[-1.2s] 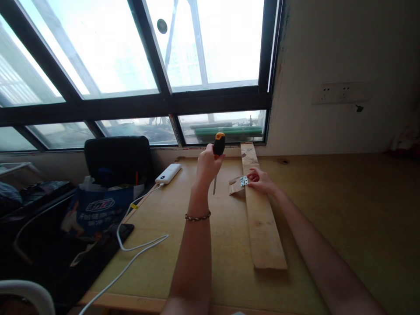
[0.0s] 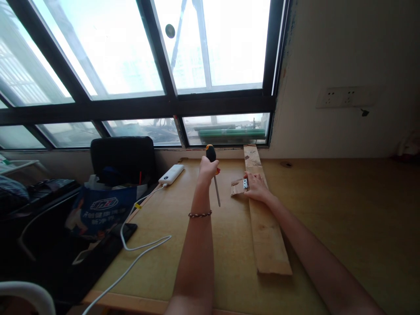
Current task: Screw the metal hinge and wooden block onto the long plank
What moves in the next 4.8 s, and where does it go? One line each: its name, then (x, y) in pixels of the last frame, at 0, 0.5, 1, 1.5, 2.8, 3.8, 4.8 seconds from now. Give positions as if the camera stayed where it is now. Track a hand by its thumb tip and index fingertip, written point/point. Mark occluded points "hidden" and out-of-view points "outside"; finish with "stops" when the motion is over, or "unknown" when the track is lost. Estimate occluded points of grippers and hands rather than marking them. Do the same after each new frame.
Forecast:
black and yellow screwdriver: (213, 170) (216, 165) (233, 162) (235, 162) (236, 164) (237, 166) (229, 165)
left hand: (218, 161)/(213, 158) (221, 156)/(215, 154) (238, 152)/(229, 152) (242, 153)/(233, 153) (246, 162)/(239, 158) (243, 172)/(241, 157) (237, 168)/(235, 158)

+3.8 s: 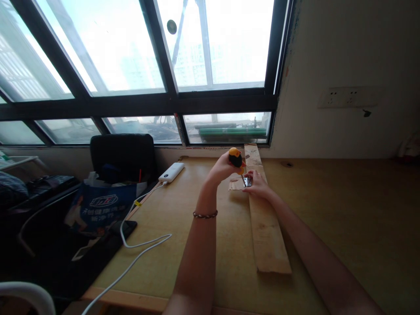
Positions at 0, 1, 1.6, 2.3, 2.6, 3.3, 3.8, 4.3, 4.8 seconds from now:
black and yellow screwdriver: (239, 165) (231, 163) (224, 166) (271, 229) (324, 263) (350, 230) (345, 229) stops
small wooden block with metal hinge: (237, 185) hidden (240, 186) (244, 189) (244, 189) (244, 189) (241, 185) (238, 183) (241, 177)
left hand: (244, 171)/(242, 156) (238, 167)/(236, 157) (228, 173)/(231, 164) (281, 242)/(290, 236) (327, 275)/(350, 266) (243, 202)/(241, 201) (239, 196)/(239, 192) (240, 195)/(235, 189) (244, 194)/(235, 182)

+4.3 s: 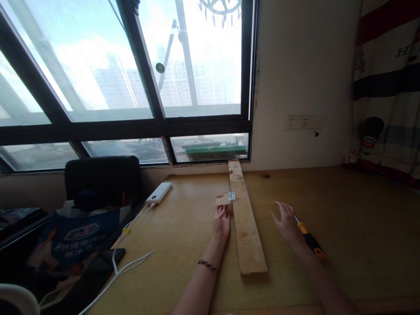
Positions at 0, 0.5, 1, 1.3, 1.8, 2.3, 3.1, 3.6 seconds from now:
small wooden block with metal hinge: (223, 199) (225, 193) (240, 194) (240, 194) (241, 195) (241, 195) (231, 196) (223, 197)
left hand: (225, 210)/(221, 204) (229, 208)/(221, 198) (237, 208)/(235, 197) (233, 206)/(231, 197) (232, 206)/(230, 197) (231, 206)/(231, 197) (238, 209)/(236, 197) (225, 206)/(225, 201)
right hand: (271, 212)/(273, 203) (244, 206)/(241, 197) (252, 199)/(255, 189) (251, 201)/(249, 194) (252, 201)/(252, 193) (254, 199)/(254, 193) (253, 197)/(253, 188) (254, 198)/(253, 193)

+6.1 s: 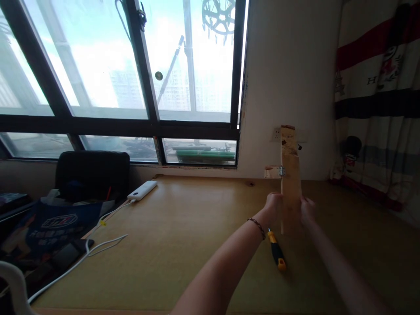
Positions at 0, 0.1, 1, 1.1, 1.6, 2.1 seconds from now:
black and yellow screwdriver: (274, 244) (274, 244) (274, 244) (274, 244) (274, 244) (272, 235)
right hand: (300, 196)/(299, 198) (300, 196)/(298, 198) (294, 193)/(292, 194) (294, 193)/(292, 195) (285, 210)/(293, 206) (274, 247)/(274, 237)

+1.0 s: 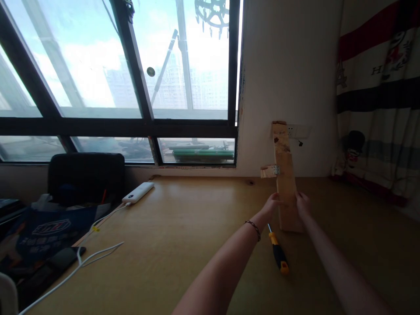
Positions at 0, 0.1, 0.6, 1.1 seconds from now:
left hand: (284, 204)/(282, 194) (278, 208)/(275, 197) (202, 225)/(201, 219) (193, 213)/(190, 226)
right hand: (296, 192)/(294, 193) (296, 192)/(294, 193) (287, 211)/(295, 206) (276, 250)/(275, 239)

